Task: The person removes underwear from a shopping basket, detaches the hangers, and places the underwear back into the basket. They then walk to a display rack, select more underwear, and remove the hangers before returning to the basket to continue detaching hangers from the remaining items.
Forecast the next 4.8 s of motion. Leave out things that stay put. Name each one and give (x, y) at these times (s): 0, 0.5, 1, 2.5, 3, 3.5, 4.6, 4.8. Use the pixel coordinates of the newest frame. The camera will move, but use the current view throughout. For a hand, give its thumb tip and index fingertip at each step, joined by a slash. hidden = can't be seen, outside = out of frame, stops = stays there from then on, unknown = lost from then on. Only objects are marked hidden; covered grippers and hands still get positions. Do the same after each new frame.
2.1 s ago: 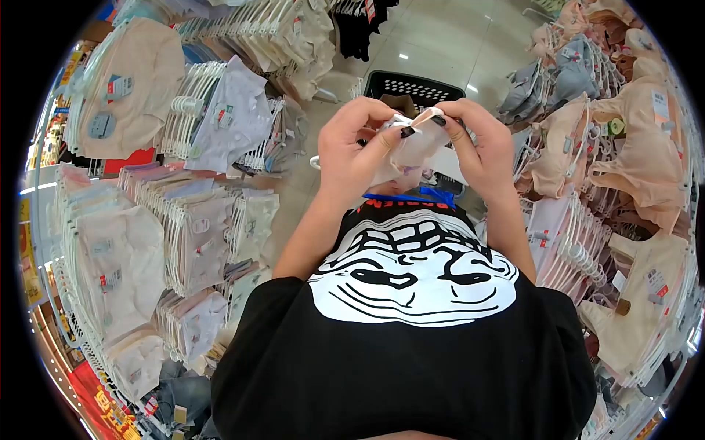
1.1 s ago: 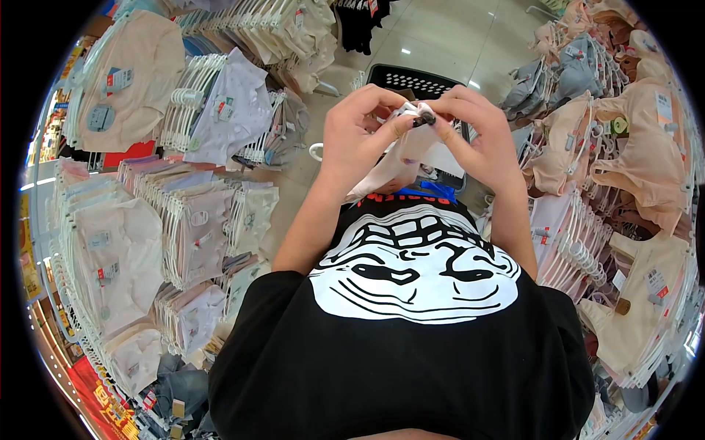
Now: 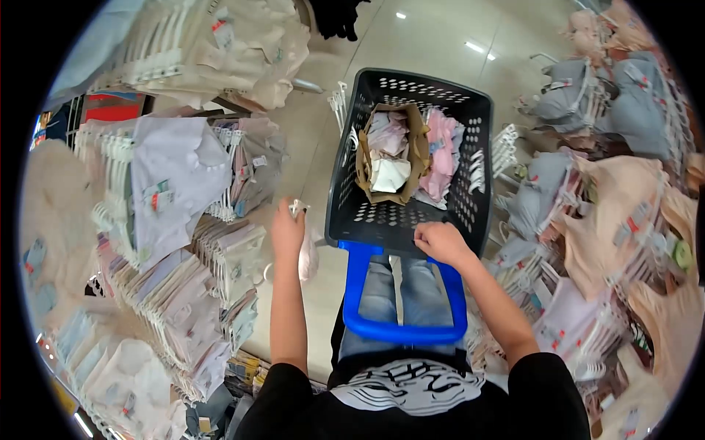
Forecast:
peach underwear on a white hanger: (307, 251) hidden hidden (270, 260) (273, 428) outside (243, 431) (231, 429)
white plastic clip hanger: hidden hidden hidden (244, 237) (232, 422) outside (250, 436) (235, 433)
pale pink printed underwear: hidden hidden hidden (406, 202) (307, 422) outside (218, 425) (212, 422)
left hand: (302, 210)/(292, 202) (342, 150)/(336, 145) (348, 150)/(342, 152) (251, 261)/(249, 256) (249, 433)/(249, 426) outside (249, 434)/(249, 432) (232, 431)/(232, 430)
right hand: (419, 242)/(422, 238) (385, 189)/(380, 176) (375, 186)/(379, 182) (417, 202)/(416, 204) (286, 418)/(286, 415) outside (234, 430)/(232, 428) (225, 427)/(224, 424)

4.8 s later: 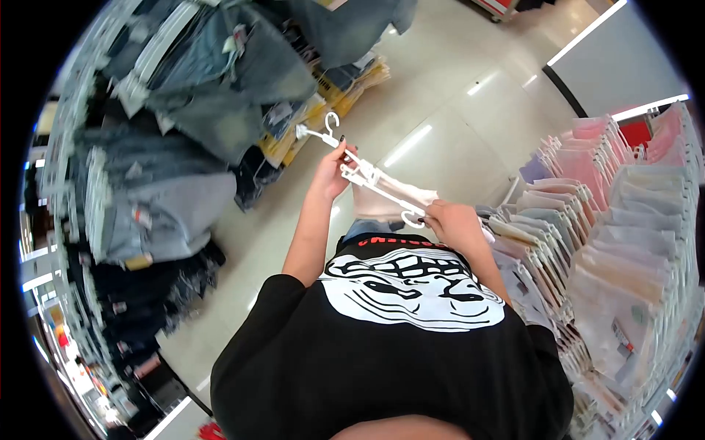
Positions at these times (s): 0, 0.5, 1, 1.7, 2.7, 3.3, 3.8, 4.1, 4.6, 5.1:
peach underwear on a white hanger: (391, 196) (446, 90) (547, 44) (582, 42) (648, 137) (673, 224) hidden hidden hidden (689, 311)
white plastic clip hanger: (332, 141) (369, 20) (517, 11) (589, 26) (667, 147) (676, 193) (679, 224) (680, 253) (670, 274) (679, 290)
pale pink printed underwear: (483, 233) (460, 131) (538, 57) (595, 52) hidden (671, 202) (694, 277) (688, 297) (689, 298) (692, 269)
left hand: (343, 140)/(353, 152) (374, 23)/(372, 30) (518, 21)/(516, 24) (584, 32)/(581, 31) (664, 136)/(663, 136) (675, 186)/(673, 185) (678, 218)/(677, 217) (680, 247)/(678, 246) (672, 267)/(671, 266) (680, 280)/(679, 281)
right hand: (428, 219)/(433, 217) (463, 105)/(463, 110) (542, 44)/(538, 42) (578, 31)/(579, 33) (651, 134)/(647, 137) (676, 221)/(674, 221) unknown

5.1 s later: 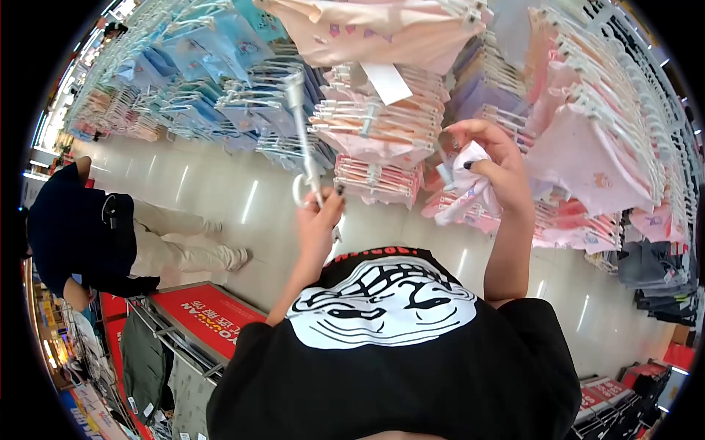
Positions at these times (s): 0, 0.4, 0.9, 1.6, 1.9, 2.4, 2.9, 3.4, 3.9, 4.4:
white plastic clip hanger: (311, 170) (371, 177) (323, 150) (295, 151) (306, 161) (314, 162) (283, 158) (278, 159) (278, 161) (284, 170)
pale pink printed underwear: (470, 185) (422, 213) (380, 192) (369, 172) (375, 198) (344, 215) (334, 195) (327, 201) (340, 201) (345, 207)
left hand: (336, 195)/(337, 192) (393, 223)/(391, 185) (346, 185)/(341, 173) (316, 190)/(311, 178) (332, 213)/(323, 185) (336, 193)/(332, 184) (307, 186)/(305, 180) (303, 186)/(300, 181) (296, 190)/(295, 184) (297, 196)/(298, 193)
right hand: (476, 168)/(455, 133) (429, 191)/(404, 182) (398, 203)/(397, 154) (423, 145)/(417, 138) (388, 168)/(378, 166) (355, 199)/(362, 177) (365, 211)/(371, 191) (363, 208)/(355, 199) (374, 206)/(371, 197) (377, 187)/(375, 175)

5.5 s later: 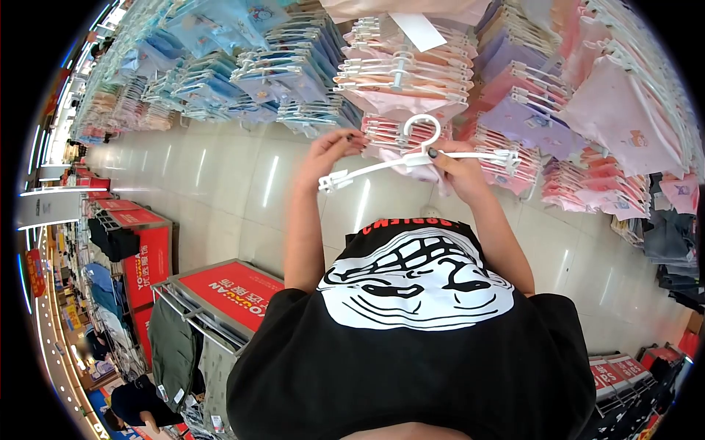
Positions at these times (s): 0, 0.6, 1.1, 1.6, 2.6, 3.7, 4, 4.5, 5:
white plastic clip hanger: (418, 159) (418, 160) (434, 140) (425, 147) (426, 150) (438, 154) (448, 152) (447, 165) (438, 167)
pale pink printed underwear: (419, 170) (423, 189) (413, 168) (392, 165) (397, 174) (375, 164) (373, 170) (356, 157) (377, 169)
left hand: (348, 139)/(360, 134) (399, 194)/(410, 167) (366, 161)/(371, 156) (337, 147)/(343, 143) (376, 154)/(376, 145) (345, 138)/(353, 140) (344, 132)/(349, 134) (351, 126)/(348, 123) (364, 138)/(361, 129)
right hand: (428, 155)/(420, 156) (430, 154)/(421, 152) (444, 138)/(438, 136) (443, 143)/(425, 143) (389, 134)/(381, 126) (406, 118)/(399, 110) (419, 120)/(413, 112) (399, 133)/(394, 125) (398, 140)/(393, 127)

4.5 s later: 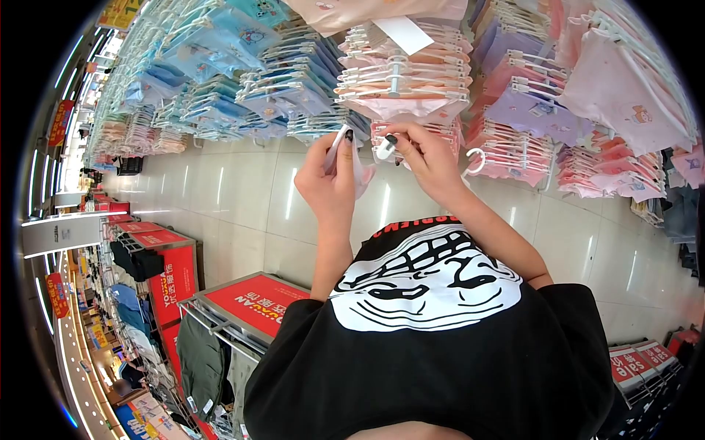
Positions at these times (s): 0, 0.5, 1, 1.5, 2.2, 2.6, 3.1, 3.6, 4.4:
white plastic clip hanger: (446, 167) (436, 170) (415, 173) (418, 179) (417, 179) (415, 179) (421, 169) (443, 148) (389, 128)
pale pink printed underwear: (355, 169) (377, 179) (376, 176) (378, 180) (380, 183) (383, 180) (377, 168) (381, 177) (323, 189)
left hand: (346, 140)/(343, 138) (360, 150)/(357, 141) (360, 150)/(356, 140) (369, 155)/(364, 146) (368, 149)/(361, 152) (372, 144)/(363, 148) (364, 137)/(364, 134) (376, 159)/(373, 148) (275, 168)/(272, 162)
right hand: (394, 141)/(389, 133) (394, 148)/(388, 135) (397, 139)/(388, 134) (402, 142)/(390, 141) (397, 140)/(384, 137) (390, 140)/(383, 139) (393, 132)/(384, 125) (382, 149)/(376, 130) (383, 214)/(376, 179)

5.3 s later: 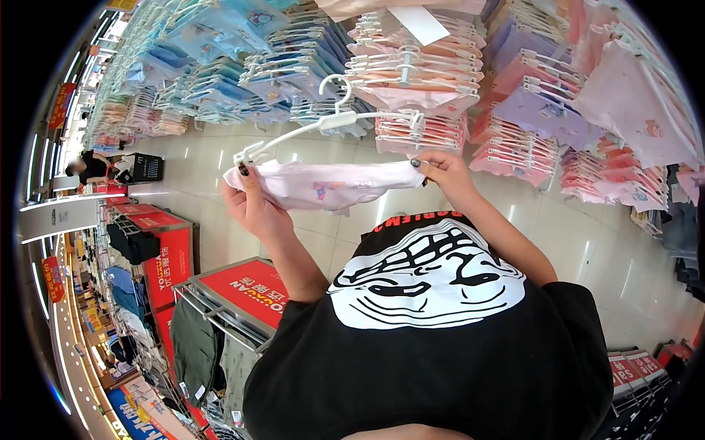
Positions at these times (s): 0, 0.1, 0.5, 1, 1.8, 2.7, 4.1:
white plastic clip hanger: (338, 120) (341, 123) (345, 130) (342, 139) (333, 146) (358, 218) (356, 208)
pale pink printed underwear: (328, 185) (329, 185) (337, 182) (345, 175) (344, 177) (406, 185) (406, 189)
left hand: (244, 171)/(244, 167) (249, 170)/(249, 167) (251, 177)/(253, 166) (255, 180)/(254, 171) (259, 178)/(249, 174) (399, 174)/(405, 158) (394, 164)/(396, 158)
right hand: (417, 168)/(412, 163) (419, 164)/(413, 163) (431, 149)/(421, 148) (443, 146)/(429, 141) (439, 154)/(429, 144) (417, 171)/(407, 160) (425, 157)/(422, 146)

